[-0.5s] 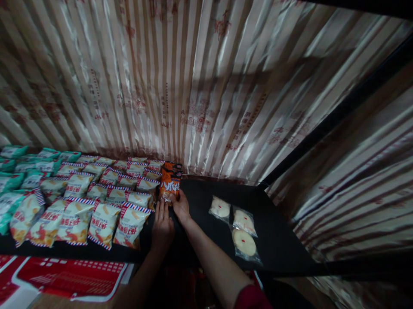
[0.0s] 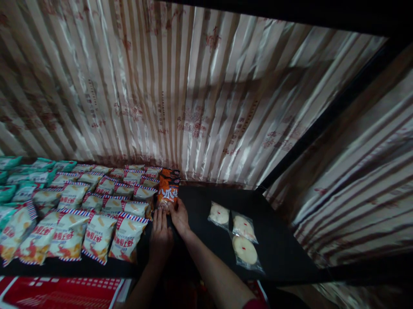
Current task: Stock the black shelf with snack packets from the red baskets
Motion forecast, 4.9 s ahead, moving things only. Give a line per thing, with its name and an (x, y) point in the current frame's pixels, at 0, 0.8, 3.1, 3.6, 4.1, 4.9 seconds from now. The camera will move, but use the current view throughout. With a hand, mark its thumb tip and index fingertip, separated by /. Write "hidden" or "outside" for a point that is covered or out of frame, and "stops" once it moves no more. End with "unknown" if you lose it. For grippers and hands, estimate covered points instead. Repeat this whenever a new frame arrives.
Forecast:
orange snack packet: hidden hidden outside outside (194, 308) outside
left hand: (166, 227)/(164, 210) (168, 226)/(165, 210) outside outside outside outside
right hand: (170, 203)/(172, 198) (176, 208)/(179, 201) outside outside outside outside

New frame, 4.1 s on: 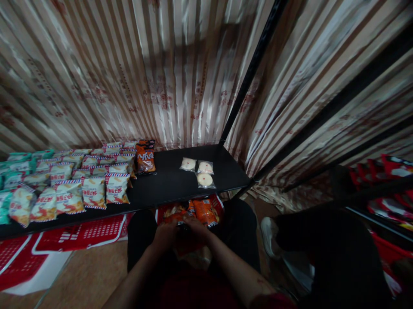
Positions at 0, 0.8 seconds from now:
orange snack packet: (175, 215) (190, 225)
left hand: (176, 228)/(177, 226) (191, 239)/(189, 248)
right hand: (182, 216)/(180, 223) (197, 226)/(190, 220)

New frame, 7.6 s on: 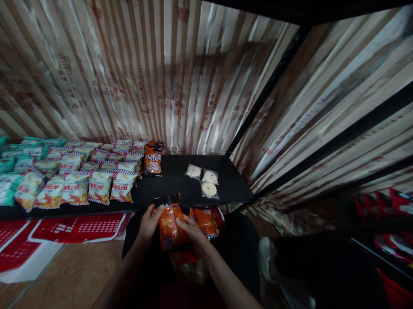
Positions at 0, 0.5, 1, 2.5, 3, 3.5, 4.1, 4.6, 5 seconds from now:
orange snack packet: (171, 224) (174, 219) (177, 215) (165, 208) (162, 212) (162, 213) (162, 205) (160, 196) (158, 186)
left hand: (164, 206)/(162, 206) (163, 204)/(162, 204) (168, 206)/(169, 201) (170, 208)/(167, 207) (162, 206)/(162, 206) (159, 206)/(163, 206) (158, 203)/(157, 202) (155, 204)/(151, 198) (154, 200)/(148, 193)
right hand: (177, 219)/(171, 216) (176, 216)/(174, 214) (177, 213)/(176, 211) (172, 220)/(168, 210) (173, 218)/(176, 207) (169, 218)/(165, 216) (167, 213)/(165, 211) (163, 202)/(163, 202) (161, 192)/(162, 192)

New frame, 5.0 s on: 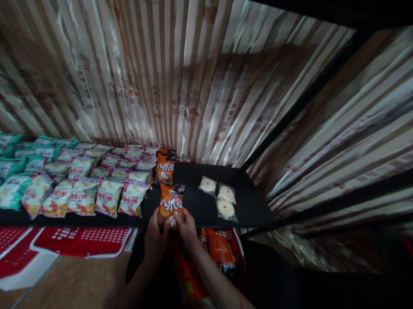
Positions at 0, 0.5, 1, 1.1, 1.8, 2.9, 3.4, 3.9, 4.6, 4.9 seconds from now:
orange snack packet: (171, 203) (168, 190) (165, 185) (165, 185) (165, 181) (164, 183) (164, 182) stops
left hand: (166, 219)/(159, 208) (166, 220)/(164, 206) (162, 214)/(164, 200) (162, 212)/(163, 198) (161, 206)/(163, 194) (162, 207)/(164, 194) (163, 206)/(166, 192) stops
right hand: (175, 212)/(174, 210) (173, 197)/(172, 196) (168, 190)/(167, 190) (168, 189)/(167, 188) (168, 186)/(170, 179) (171, 179)/(176, 173) (169, 178)/(171, 174) stops

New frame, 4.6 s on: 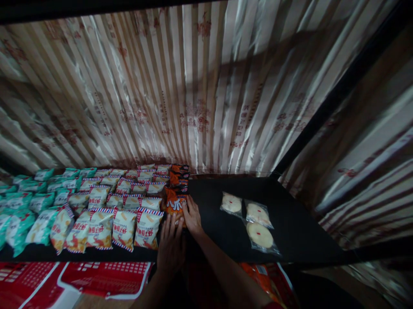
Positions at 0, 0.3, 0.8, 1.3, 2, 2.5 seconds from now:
right hand: (184, 203)/(184, 196) (184, 204)/(186, 196) (184, 205)/(186, 196) (183, 206)/(185, 198) (188, 191)/(185, 185) (191, 204)/(189, 199)

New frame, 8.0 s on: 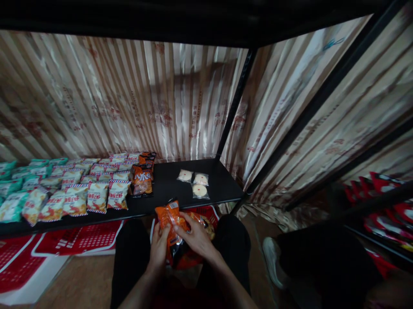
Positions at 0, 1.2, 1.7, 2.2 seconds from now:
orange snack packet: (172, 225) (172, 246) (174, 243) (179, 235)
right hand: (177, 226)/(178, 214) (180, 235)/(179, 237) (187, 225)/(186, 226) (189, 219)/(186, 222)

